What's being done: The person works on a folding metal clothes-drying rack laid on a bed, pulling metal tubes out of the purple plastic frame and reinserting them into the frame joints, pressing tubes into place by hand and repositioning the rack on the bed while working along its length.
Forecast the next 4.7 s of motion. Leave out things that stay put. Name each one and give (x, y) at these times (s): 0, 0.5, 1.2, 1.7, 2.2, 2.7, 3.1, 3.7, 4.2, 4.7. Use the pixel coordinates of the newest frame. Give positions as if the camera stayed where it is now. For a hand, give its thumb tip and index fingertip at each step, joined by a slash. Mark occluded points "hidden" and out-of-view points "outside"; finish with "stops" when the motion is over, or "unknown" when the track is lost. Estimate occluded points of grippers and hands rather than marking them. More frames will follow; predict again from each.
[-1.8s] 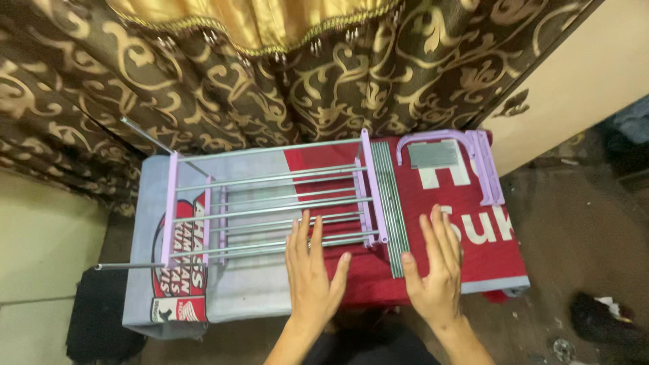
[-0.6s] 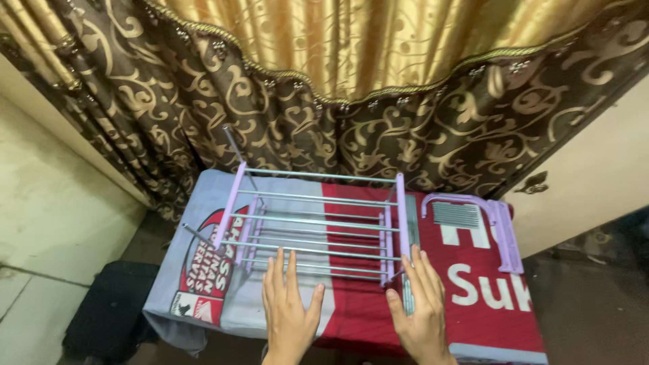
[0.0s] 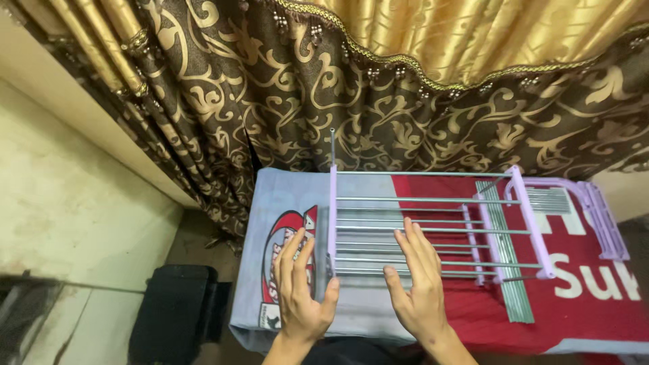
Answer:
short metal tube: (330, 265) (330, 265) (336, 262) (336, 266) (337, 265) (338, 266) (340, 264) (343, 264) (344, 246) (364, 248)
left hand: (334, 279)/(309, 240) (344, 229)/(346, 220) (350, 232)/(351, 230) (350, 236)/(355, 237) (349, 236)/(351, 234) (348, 233)/(352, 236) (350, 235)/(349, 230) (351, 238)/(348, 231) (348, 233)/(351, 233) (332, 254)/(339, 255)
right hand: (387, 267)/(399, 232) (339, 265)/(336, 251) (331, 267)/(348, 287) (332, 270)/(349, 288) (335, 263)/(340, 286) (339, 260)/(342, 286) (341, 260)/(342, 284) (347, 258)/(343, 284) (381, 230)/(376, 263) (439, 231)/(410, 255)

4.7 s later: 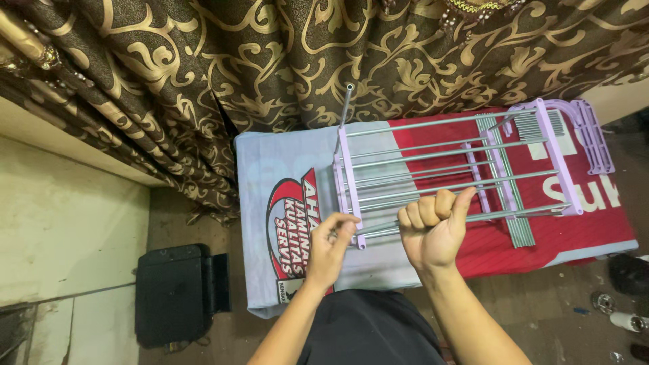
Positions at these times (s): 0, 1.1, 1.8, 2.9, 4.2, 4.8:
short metal tube: (401, 223) (391, 223) (418, 225) (536, 210) (645, 154) (566, 142)
left hand: (352, 226)/(358, 225) (330, 226)/(329, 215) (356, 230)/(350, 218) (482, 223)/(474, 219) (638, 178)/(609, 153) (552, 144)/(532, 131)
right hand: (477, 190)/(445, 219) (461, 223)/(464, 214) (486, 232)/(481, 220) (603, 207)/(605, 199) outside (597, 128)/(586, 118)

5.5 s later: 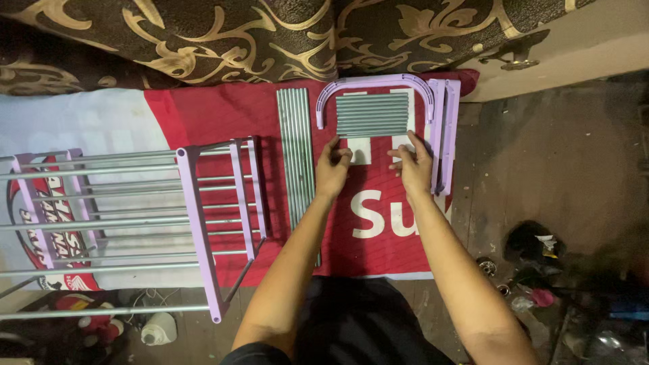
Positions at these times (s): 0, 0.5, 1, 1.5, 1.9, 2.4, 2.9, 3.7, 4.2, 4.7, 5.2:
left hand: (357, 137)/(341, 110) (358, 135)/(335, 110) (355, 136)/(337, 109) (358, 142)/(335, 115) (359, 139)/(336, 110) (357, 149)/(334, 120) (369, 220)/(346, 175) (161, 322)/(93, 292) (123, 306)/(46, 280) (74, 293)/outside outside
right hand: (393, 123)/(403, 100) (392, 123)/(404, 101) (392, 123)/(404, 101) (390, 125)/(405, 100) (388, 123)/(405, 99) (383, 132)/(403, 101) (388, 201)/(415, 168) (219, 328)/(235, 314) (160, 318)/(159, 299) (128, 305)/(107, 279) (49, 290)/(23, 264)

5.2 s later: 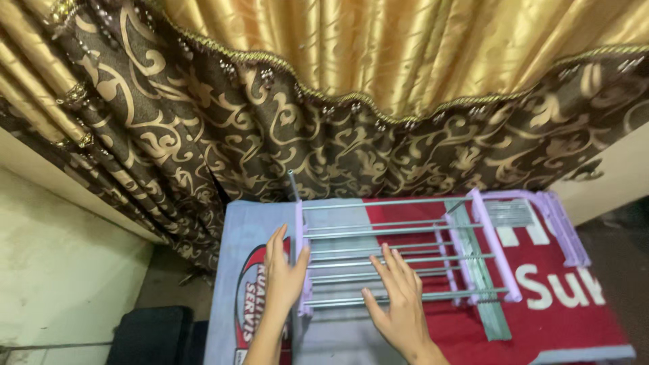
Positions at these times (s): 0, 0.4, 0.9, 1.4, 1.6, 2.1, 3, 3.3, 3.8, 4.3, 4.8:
purple and metal rack: (398, 253) (404, 254) (405, 266) (413, 286) (415, 286) (424, 284) stops
short metal tube: (294, 187) (294, 187) (294, 187) (294, 187) (291, 241) (301, 246) (305, 246) (302, 244) stops
left hand: (308, 246)/(283, 220) (306, 203)/(296, 184) (303, 220)/(304, 211) (303, 254)/(301, 244) (305, 255)/(304, 246) (323, 257)/(314, 248) (327, 261)/(314, 248) (325, 260)/(315, 251) stops
right hand: (366, 292)/(373, 258) (335, 306)/(338, 282) (335, 325)/(345, 320) (316, 265)/(322, 256) (289, 238)/(291, 231) (284, 238)/(313, 249) (295, 220)/(311, 247) (283, 234)/(315, 242) (280, 236)/(311, 245) (279, 233)/(309, 243) (280, 228)/(308, 243)

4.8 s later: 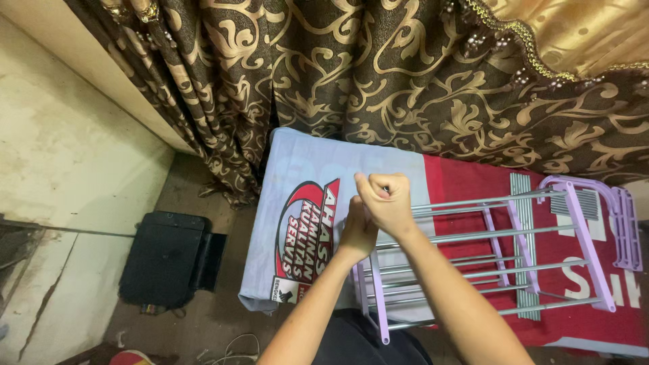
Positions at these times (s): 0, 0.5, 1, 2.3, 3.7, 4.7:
short metal tube: (378, 196) (378, 195) (380, 196) (379, 196) (381, 196) (410, 203)
left hand: (379, 211)/(372, 197) (379, 212)/(371, 201) (380, 213)/(376, 200) (378, 213)/(369, 197) (380, 212)/(371, 196) (360, 214)/(367, 208)
right hand: (358, 175)/(387, 198) (359, 177)/(386, 197) (366, 169)/(384, 197) (357, 184)/(390, 196) (367, 169)/(387, 196) (475, 166)/(467, 198)

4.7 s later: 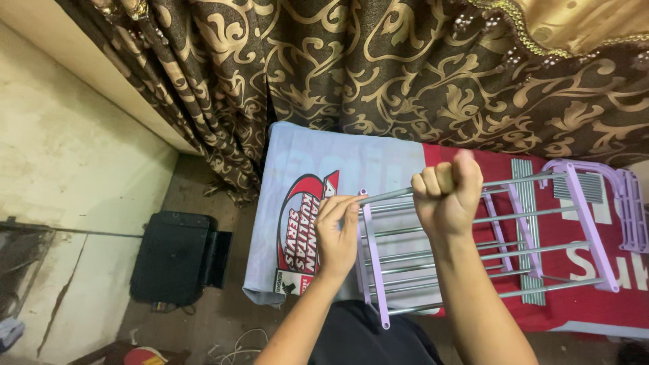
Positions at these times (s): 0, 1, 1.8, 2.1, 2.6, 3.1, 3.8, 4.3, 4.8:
purple and metal rack: (477, 243) (452, 238) stops
short metal tube: (408, 192) (448, 236) (536, 270) (609, 286) outside outside outside outside (603, 205)
left hand: (356, 202)/(363, 196) (379, 230)/(379, 217) (463, 261)/(457, 245) (535, 290)/(530, 261) (574, 290)/(572, 270) (622, 285)/(620, 266) outside outside/(632, 206) (595, 207)/(570, 185)
right hand: (468, 148)/(462, 181) (502, 246)/(511, 236) (595, 289)/(609, 263) outside outside outside outside outside (625, 205)/(622, 190)

